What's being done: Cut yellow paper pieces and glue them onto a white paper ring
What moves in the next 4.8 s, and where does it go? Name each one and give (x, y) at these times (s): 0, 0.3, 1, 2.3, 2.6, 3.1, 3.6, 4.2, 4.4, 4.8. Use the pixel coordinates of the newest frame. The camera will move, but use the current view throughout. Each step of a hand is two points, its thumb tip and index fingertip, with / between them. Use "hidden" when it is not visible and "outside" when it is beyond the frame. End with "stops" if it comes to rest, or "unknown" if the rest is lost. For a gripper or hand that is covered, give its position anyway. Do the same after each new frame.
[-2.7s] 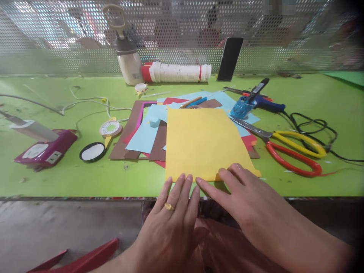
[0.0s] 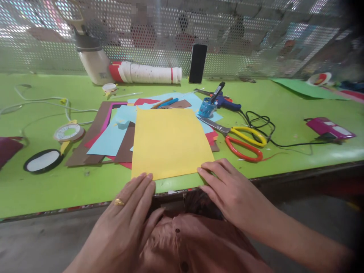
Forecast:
yellow paper sheet: (170, 142) (170, 142) (170, 142) (170, 142) (167, 143) (175, 154) (178, 159) (180, 157) stops
red and yellow scissors: (231, 134) (231, 134) (231, 134) (241, 129) (279, 159) (242, 248) (228, 247) (227, 260) (224, 251) (223, 250)
left hand: (158, 211)/(158, 187) (139, 213)/(149, 196) (137, 201)/(142, 184) (145, 184)/(148, 182) (147, 184)/(145, 193) (155, 201)/(156, 209) (164, 221)/(162, 217) (174, 210)/(174, 212) (179, 208)/(179, 210) (183, 205)/(182, 208)
right hand: (203, 186)/(196, 174) (215, 181)/(208, 171) (234, 171)/(228, 162) (245, 139)/(235, 127) (282, 184)/(252, 155) outside/(232, 255) (229, 270)/(212, 242) outside/(209, 248) outside/(204, 240) outside/(206, 240)

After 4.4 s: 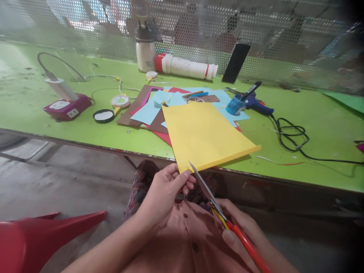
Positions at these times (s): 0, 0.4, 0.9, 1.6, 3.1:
right hand: (220, 230)/(206, 209) (220, 230)/(208, 211) (226, 238)/(210, 213) (224, 232)/(211, 209) (220, 226)/(208, 210)

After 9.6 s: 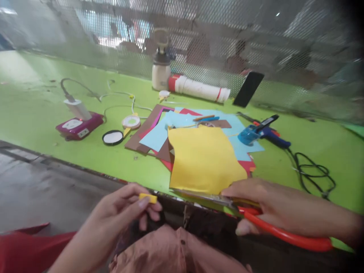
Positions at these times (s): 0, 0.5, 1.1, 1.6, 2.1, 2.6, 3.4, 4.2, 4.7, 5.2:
yellow paper sheet: (204, 160) (210, 162) (214, 163) (207, 168) (186, 188) (183, 176) (246, 146) (211, 140) (207, 147) (217, 142)
red and yellow scissors: (239, 207) (270, 237) (287, 183) (278, 182) (284, 174) (339, 202) stops
small folded yellow paper piece: (148, 198) (184, 157) (185, 144) (189, 135) (163, 156) (158, 151) (147, 137) (144, 157) (166, 154) hidden
light blue paper with cutouts: (158, 135) (158, 135) (158, 135) (158, 135) (170, 124) (159, 129) (172, 148) (175, 144) (176, 149) (174, 149)
left hand: (154, 195)/(155, 203) (189, 159)/(190, 161) (190, 148)/(188, 149) (197, 138)/(191, 137) (170, 159)/(165, 159) (164, 150)/(162, 150) (151, 137)/(150, 139) (153, 156)/(145, 162) (172, 154)/(174, 155) (161, 166)/(175, 151)
right hand: (236, 230)/(229, 210) (242, 245)/(233, 213) (274, 188)/(267, 170) (261, 184)/(257, 167) (277, 175)/(274, 163) (203, 214)/(194, 184) (291, 179)/(269, 163) (248, 173)/(229, 161) (230, 164)/(217, 162) (240, 158)/(226, 152)

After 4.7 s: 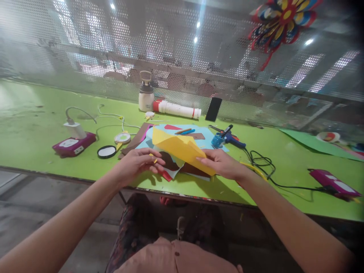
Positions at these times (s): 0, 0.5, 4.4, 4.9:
yellow paper sheet: (183, 150) (190, 146) (191, 175) (175, 179)
light blue paper with cutouts: (162, 157) (161, 158) (161, 137) (160, 138)
stack of colored paper sheets: (187, 166) (187, 166) (182, 139) (181, 140)
left hand: (158, 157)/(160, 159) (150, 170)/(161, 158) (161, 147)/(160, 151) (161, 146)/(162, 151)
right hand: (198, 159)/(192, 161) (204, 154)/(197, 153) (169, 167)/(169, 163) (160, 163)/(165, 151)

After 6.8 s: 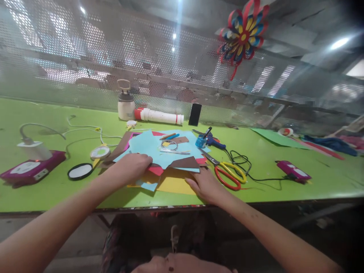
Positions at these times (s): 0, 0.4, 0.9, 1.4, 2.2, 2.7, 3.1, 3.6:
yellow paper sheet: (171, 182) (180, 185) stops
red and yellow scissors: (220, 167) (220, 165) (222, 169) (212, 154) (187, 146) (182, 151) (188, 147) (190, 147)
small folded yellow paper piece: hidden hidden hidden hidden (171, 161) (175, 157) (178, 153) (176, 152)
light blue paper with cutouts: (145, 150) (150, 154) (149, 165) (149, 160) (144, 147) stops
stack of colored paper sheets: (167, 154) (165, 144) stops
left hand: (144, 166)/(147, 168) (146, 167)/(153, 160) (160, 163)/(163, 157) (168, 146)/(167, 149) (176, 157)/(177, 149) (179, 158)/(180, 153) (177, 152)/(176, 158) (175, 149)/(174, 155)
right hand: (187, 181)/(186, 169) (225, 174)/(222, 173) (229, 174)/(222, 160) (213, 165)/(206, 153) (179, 153)/(181, 144) (174, 158)/(175, 149) (178, 154)/(183, 142) (178, 150)/(182, 144)

